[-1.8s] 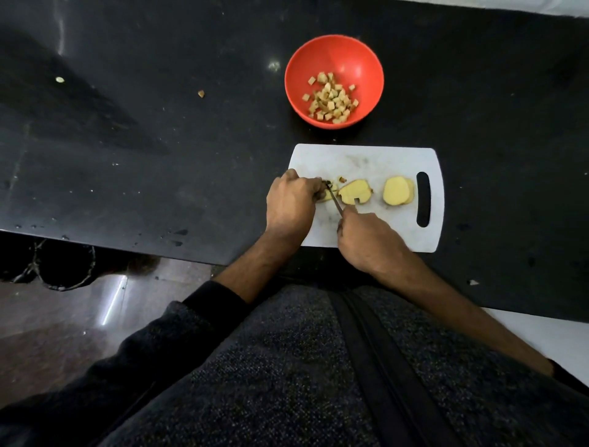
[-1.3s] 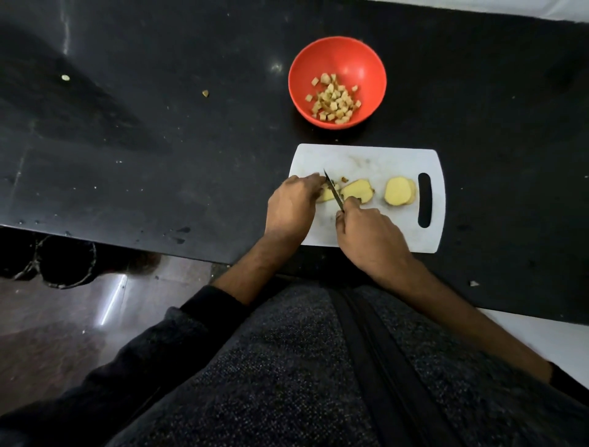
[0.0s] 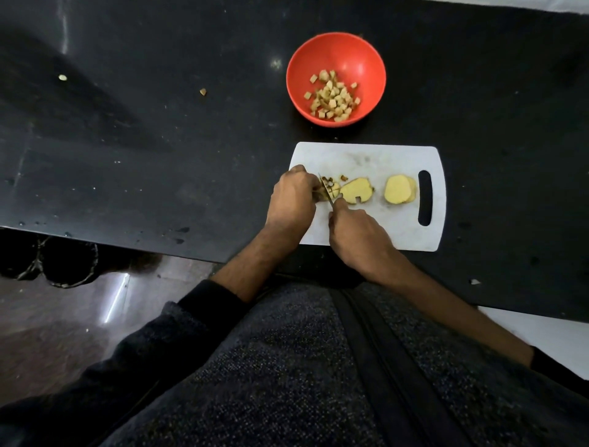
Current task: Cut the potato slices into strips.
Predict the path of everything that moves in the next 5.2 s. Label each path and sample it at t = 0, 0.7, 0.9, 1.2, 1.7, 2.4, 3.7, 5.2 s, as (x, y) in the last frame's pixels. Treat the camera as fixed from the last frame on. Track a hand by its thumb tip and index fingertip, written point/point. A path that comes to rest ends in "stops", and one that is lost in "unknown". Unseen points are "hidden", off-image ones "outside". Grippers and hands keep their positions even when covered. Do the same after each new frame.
small knife with black handle: (330, 200) (333, 208) (327, 206) (325, 200) (333, 220) (320, 207) (385, 206) (427, 215)
left hand: (309, 192)/(315, 187) (299, 195)/(308, 196) (297, 196)/(307, 198) (301, 196)/(312, 195) (308, 192)/(310, 190) (292, 197)/(302, 199) (354, 188)/(339, 171) (415, 203)/(415, 171)
right hand: (334, 216)/(336, 202) (337, 223)/(345, 225) (331, 224)/(337, 218) (331, 216)/(333, 212) (336, 240)/(343, 240) (323, 224)/(329, 221) (388, 220)/(395, 226) (427, 228)/(432, 237)

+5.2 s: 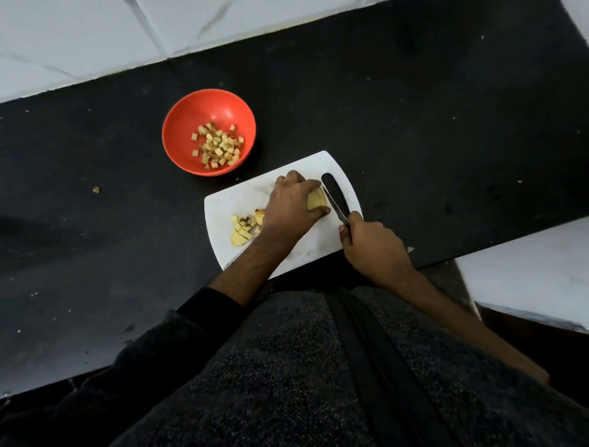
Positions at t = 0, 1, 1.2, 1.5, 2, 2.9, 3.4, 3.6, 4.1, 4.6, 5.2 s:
small knife with black handle: (340, 213) (326, 214) (329, 213) (319, 227) (322, 235) (322, 242) (320, 241) (317, 239) (324, 245) (314, 243) (325, 259)
large round potato slice: (314, 197) (304, 204) (309, 209) (302, 226) (302, 235) (307, 232) stops
left hand: (327, 207)/(316, 179) (301, 206)/(307, 185) (307, 207)/(311, 192) (298, 218)/(292, 209) (305, 246)/(292, 222) (298, 245)/(297, 228) (299, 244)/(297, 229) (303, 242)/(297, 226) (298, 240)/(293, 229) (300, 239)/(295, 237) (296, 240)/(295, 232)
right hand: (343, 225)/(353, 229) (329, 228)/(338, 234) (329, 226)/(338, 234) (321, 241)/(330, 247) (324, 250)/(333, 254) (332, 258)/(333, 253) (326, 258)/(330, 259) (326, 259)/(329, 259) (327, 262)/(337, 265) (322, 263)/(326, 262) (330, 279)/(340, 280)

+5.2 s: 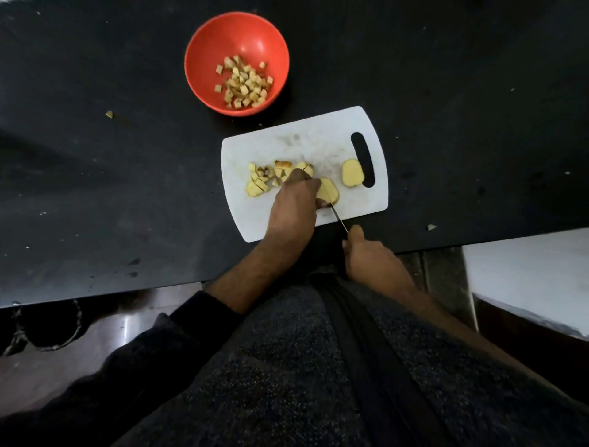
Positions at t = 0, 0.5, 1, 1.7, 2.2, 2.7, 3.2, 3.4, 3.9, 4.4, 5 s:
small knife with black handle: (341, 223) (331, 207) (328, 207) (342, 228) (356, 219) (351, 230) (346, 206) (343, 206) (338, 206) (340, 206) (350, 225)
left hand: (313, 200)/(314, 191) (311, 202)/(313, 198) (308, 201)/(313, 194) (310, 200)/(312, 200) (343, 201)/(316, 179) (315, 208)/(319, 180) (322, 204)/(316, 186) (323, 204)/(318, 185) (321, 202)/(316, 192) (326, 203)/(318, 195) (323, 204)/(317, 181)
right hand: (343, 244)/(353, 246) (333, 225)/(341, 229) (330, 229)/(335, 224) (342, 242)/(355, 250) (359, 233)/(370, 240) (352, 243)/(365, 250) (346, 217)/(358, 222) (345, 219)/(354, 225) (347, 232)/(347, 226) (348, 230)/(349, 227) (350, 242)/(361, 250)

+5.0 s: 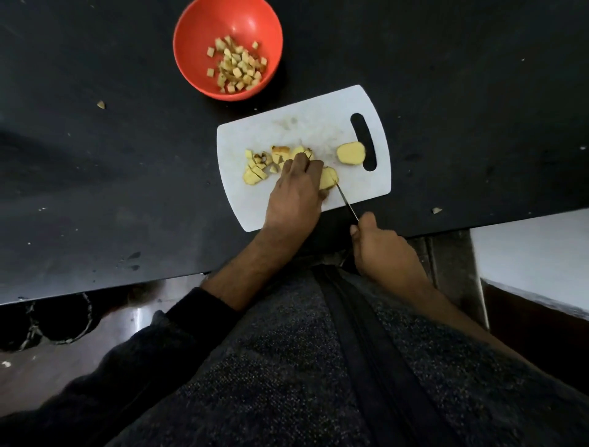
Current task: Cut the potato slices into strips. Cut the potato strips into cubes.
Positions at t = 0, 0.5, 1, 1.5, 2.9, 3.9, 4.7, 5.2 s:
small knife with black handle: (351, 210) (334, 195) (338, 207) (331, 194) (334, 201) (322, 204) (367, 180) (373, 153)
left hand: (322, 190)/(316, 167) (317, 190)/(312, 173) (320, 192)/(314, 171) (314, 197)/(309, 175) (316, 196)/(307, 175) (301, 192)/(303, 188) (335, 168)/(332, 147) (341, 150)/(352, 138)
right hand: (352, 228)/(363, 236) (341, 218)/(345, 217) (340, 224)/(348, 229) (334, 208)/(344, 215) (334, 222)/(346, 227) (327, 228)/(334, 228) (364, 192)/(374, 202) (373, 167)/(382, 178)

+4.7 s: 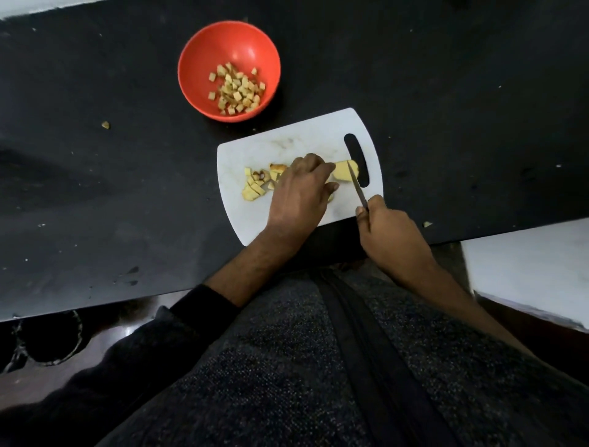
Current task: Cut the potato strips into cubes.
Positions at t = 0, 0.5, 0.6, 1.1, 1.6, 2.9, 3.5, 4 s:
small knife with black handle: (361, 195) (366, 170) (362, 165) (350, 148) (345, 151) (335, 152) (338, 150) (329, 154)
small potato end slice: (344, 170) (349, 169) (341, 158) (326, 141) (326, 146) stops
left hand: (331, 184)/(327, 165) (336, 168)/(346, 156) (330, 158)/(336, 150) (326, 144)/(322, 146) (321, 145)/(325, 143) (313, 145)/(321, 149) (312, 144)/(319, 146) (313, 147)/(319, 142)
right hand: (359, 207)/(368, 217) (366, 183)/(375, 194) (362, 178)/(372, 187) (348, 160)/(358, 169) (342, 163)/(348, 165) (335, 165)/(340, 170) (339, 161)/(346, 165) (329, 169)/(334, 165)

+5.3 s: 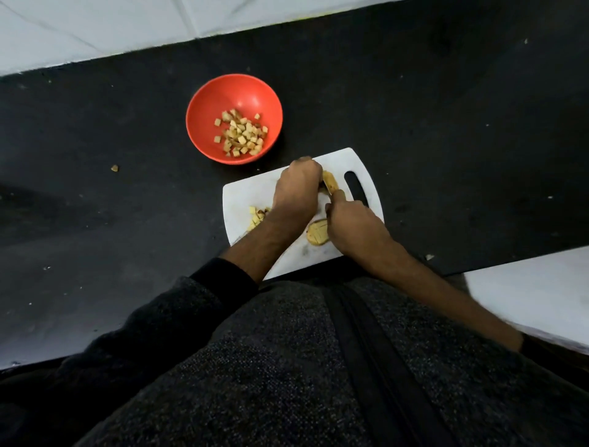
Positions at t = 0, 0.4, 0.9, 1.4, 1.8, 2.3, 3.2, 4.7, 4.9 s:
small knife with black handle: (329, 192) (327, 190) (353, 201) (361, 186) (352, 188) (344, 164) (334, 158) (343, 194) (341, 193)
small potato end slice: (328, 182) (327, 180) (329, 182) (332, 187) (327, 188) (327, 194) (324, 186) (328, 176) (330, 177)
left hand: (306, 181)/(313, 182) (310, 187)/(315, 182) (315, 185)/(336, 157) (327, 186)/(342, 177) (322, 185)/(330, 181) (322, 197)/(327, 189) (325, 182)/(321, 178) (320, 172)/(321, 174) (319, 172)/(321, 173)
right hand: (329, 203)/(335, 200) (326, 202)/(329, 175) (355, 211)/(365, 219) (363, 194)/(371, 205) (352, 195)/(361, 206) (330, 189)/(338, 179) (332, 178)/(331, 172) (343, 207)/(349, 211) (343, 204)/(352, 211)

